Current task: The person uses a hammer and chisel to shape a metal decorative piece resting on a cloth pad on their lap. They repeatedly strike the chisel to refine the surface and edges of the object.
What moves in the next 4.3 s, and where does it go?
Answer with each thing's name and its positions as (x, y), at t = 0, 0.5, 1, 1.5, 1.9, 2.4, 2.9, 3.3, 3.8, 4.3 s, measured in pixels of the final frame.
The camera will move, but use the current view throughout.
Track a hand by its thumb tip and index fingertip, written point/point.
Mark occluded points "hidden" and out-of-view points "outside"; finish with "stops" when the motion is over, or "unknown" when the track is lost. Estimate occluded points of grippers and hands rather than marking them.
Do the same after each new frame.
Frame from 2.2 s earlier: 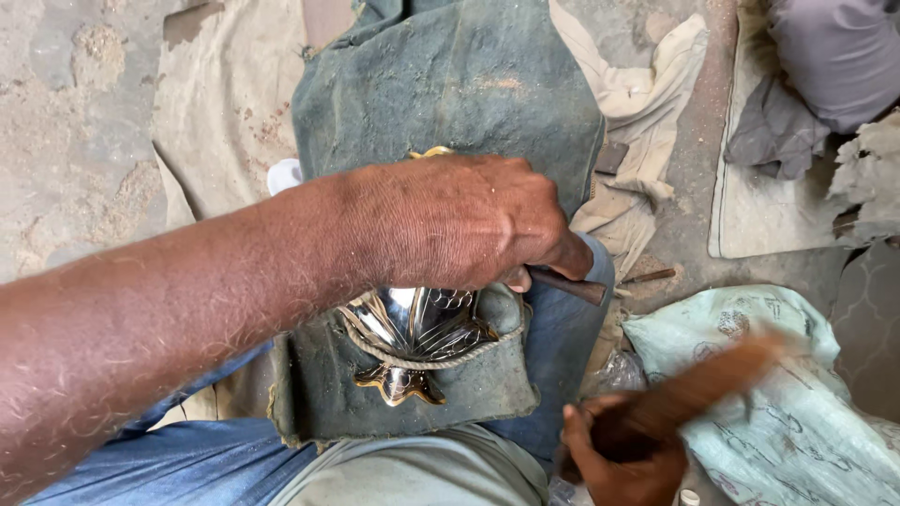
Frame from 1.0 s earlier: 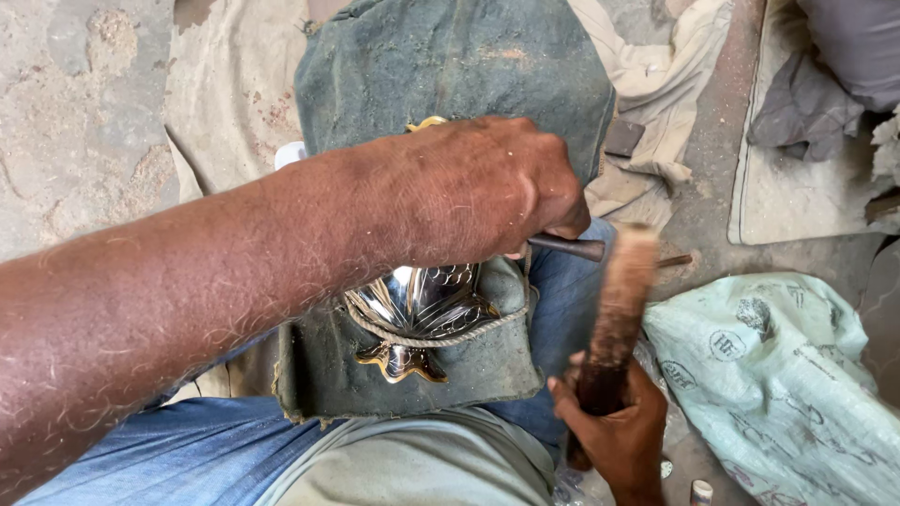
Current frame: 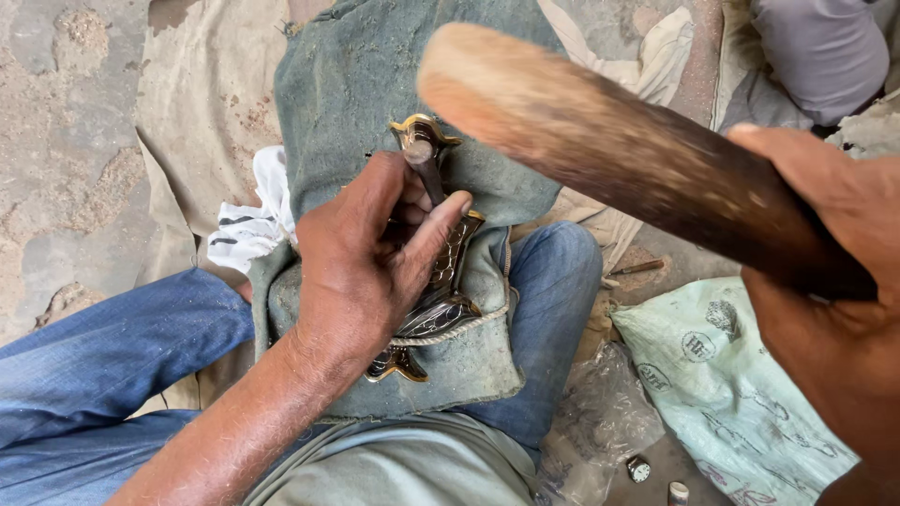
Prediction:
steel chisel: (427, 176) (426, 181) (443, 167) (454, 173) (471, 180) (327, 178) (452, 359) (427, 344) (369, 223) (413, 180)
wooden mallet stick: (661, 169) (640, 84) (667, 98) (780, 133) (838, 163) (629, 257) (663, 86) (522, 138) (598, 308) (533, 375)
engraved black and gold metal vase: (426, 267) (426, 267) (426, 267) (426, 267) (426, 267) (426, 267) (400, 260) (399, 254) (405, 262) (405, 262)
left hand: (463, 207)/(409, 204) (458, 204)/(408, 210) (470, 201)/(430, 192) (476, 205)/(441, 190) (479, 215)/(453, 188) (379, 213)/(342, 208) (455, 372)/(453, 349) (443, 360)/(433, 334) (395, 260)/(387, 250) (416, 198)/(422, 182)
right hand: (747, 235)/(752, 150) (725, 185)/(718, 111) (756, 168)/(720, 103) (747, 207)/(696, 141) (746, 207)/(747, 173) (581, 315)/(598, 294) (597, 132)/(614, 87) (514, 173)/(527, 134) (575, 316)/(590, 293) (589, 189)/(608, 160)

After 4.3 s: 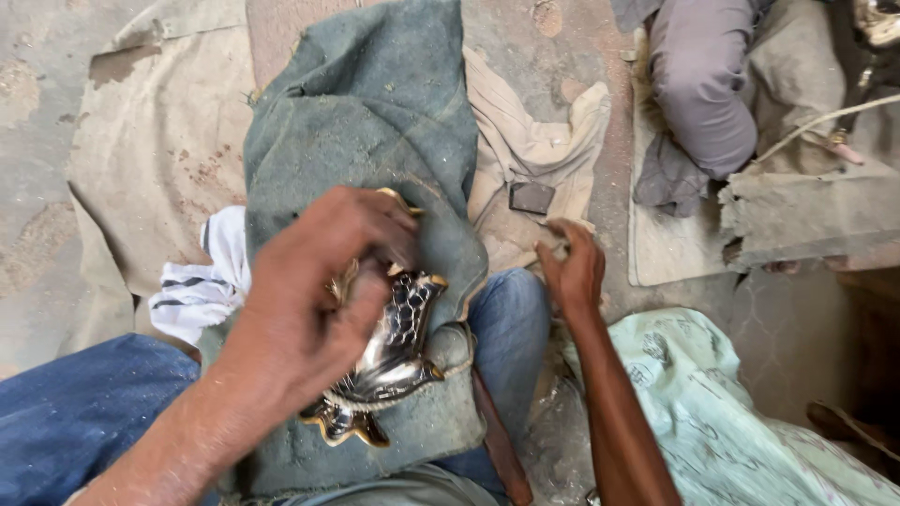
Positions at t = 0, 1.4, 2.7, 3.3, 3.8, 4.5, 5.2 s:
steel chisel: (387, 257) (486, 263) (434, 224) (476, 236) (468, 234) (506, 269) (508, 286)
wooden mallet stick: (496, 429) (496, 429) (602, 375) (696, 211) (732, 201) (634, 372) (603, 372)
left hand: (390, 273)/(396, 259) (489, 270)/(492, 243) (439, 266)/(440, 204) (459, 270)/(484, 210) (452, 272)/(467, 221) (483, 302)/(545, 256) (475, 282)/(522, 271)
right hand: (535, 238)/(550, 213) (425, 302)/(449, 266) (590, 369)/(599, 350) (610, 320)/(645, 252) (641, 315)/(638, 246) (551, 421)/(581, 385) (564, 417)/(593, 406)

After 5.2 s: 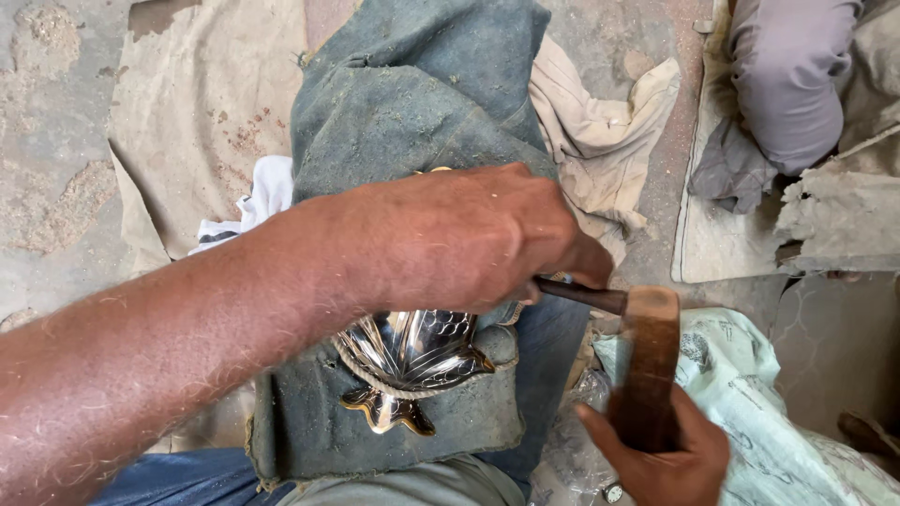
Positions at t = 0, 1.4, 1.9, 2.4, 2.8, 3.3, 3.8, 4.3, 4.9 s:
steel chisel: (574, 292) (440, 253) (462, 277) (474, 279) (437, 266) (397, 276) (421, 259) (468, 278) (524, 341)
wooden mallet stick: (647, 377) (812, 252) (641, 232) (618, 249) (603, 205) (586, 174) (813, 198) (625, 245) (745, 402)
left hand: (538, 285)/(590, 276) (445, 304)/(432, 229) (455, 316)/(460, 250) (459, 323)/(479, 258) (440, 313)/(424, 256) (428, 308)/(391, 273) (443, 304)/(417, 248) (465, 319)/(462, 264) (488, 365)/(552, 324)
right hand: (602, 420)/(635, 412) (674, 319)/(705, 288) (678, 283)/(684, 231) (669, 316)/(671, 256) (693, 257)/(681, 186) (694, 238)/(682, 163) (684, 245)/(717, 174) (675, 329)/(687, 281) (609, 407)/(636, 398)

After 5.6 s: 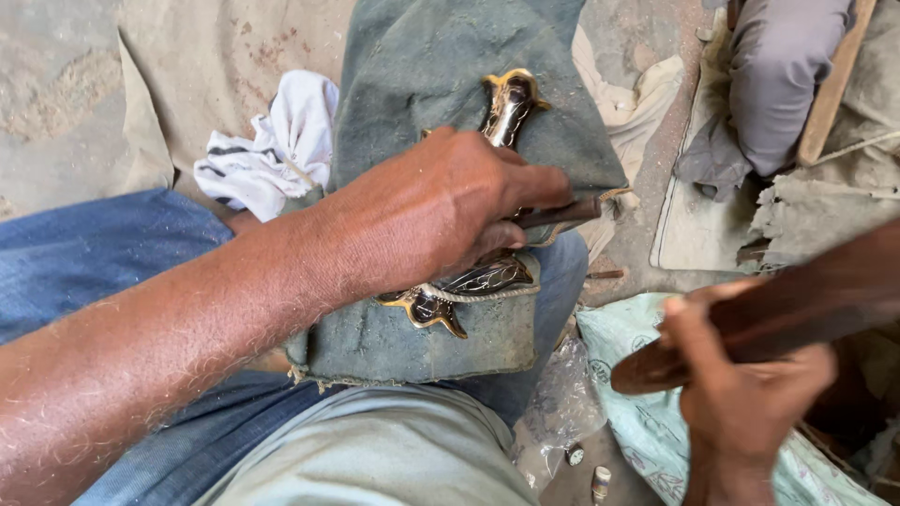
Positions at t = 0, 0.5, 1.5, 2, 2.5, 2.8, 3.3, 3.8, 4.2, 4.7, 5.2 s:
steel chisel: (554, 215) (505, 182) (508, 175) (524, 171) (551, 197) (557, 221) (558, 265) (558, 283) (554, 246) (505, 194) (435, 204)
wooden mallet stick: (773, 312) (677, 154) (849, 180) (775, 146) (702, 215) (662, 246) (652, 327) (681, 376) (767, 344) (847, 172) (655, 100)
left hand: (525, 250)/(576, 193) (502, 226)/(505, 168) (510, 223)/(502, 161) (518, 218)/(521, 156) (528, 236)/(544, 183) (534, 257)/(573, 200) (527, 286)/(582, 254) (528, 280)/(583, 270) (517, 266)/(563, 227) (495, 237)/(499, 182) (461, 231)/(430, 212)
right hand: (659, 299)/(685, 294) (699, 251)/(690, 178) (728, 170)/(745, 171) (692, 238)/(717, 141) (682, 289)/(714, 224) (641, 325)/(671, 297) (592, 358)/(614, 355) (589, 357)/(611, 359) (625, 341)/(650, 335) (710, 254)/(758, 187) (693, 209)/(668, 125)

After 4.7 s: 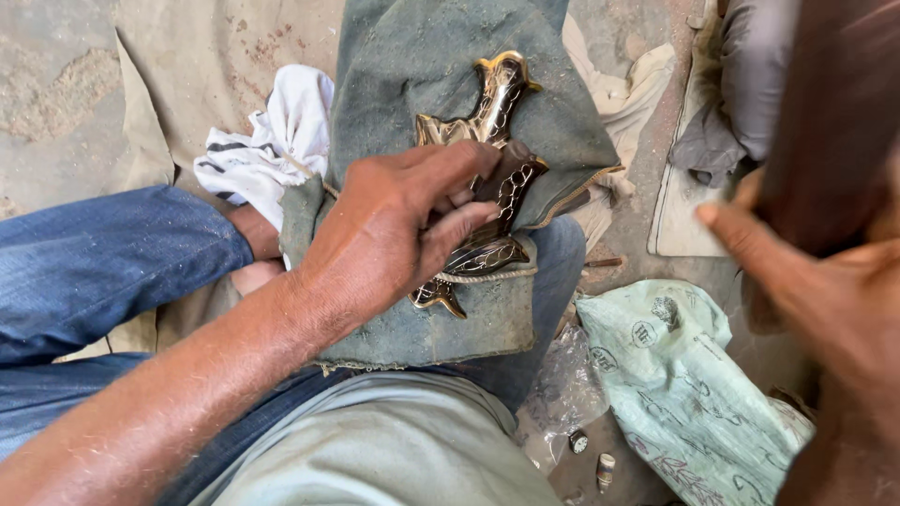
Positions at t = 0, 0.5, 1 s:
steel chisel: (499, 173) (431, 186) (451, 182)
wooden mallet stick: (830, 141) (640, 75) (864, 142)
left hand: (490, 216)/(493, 161) (457, 212)/(426, 194) (476, 209)/(449, 172)
right hand: (700, 228)/(745, 161) (681, 180)/(654, 98) (721, 184)/(742, 115)

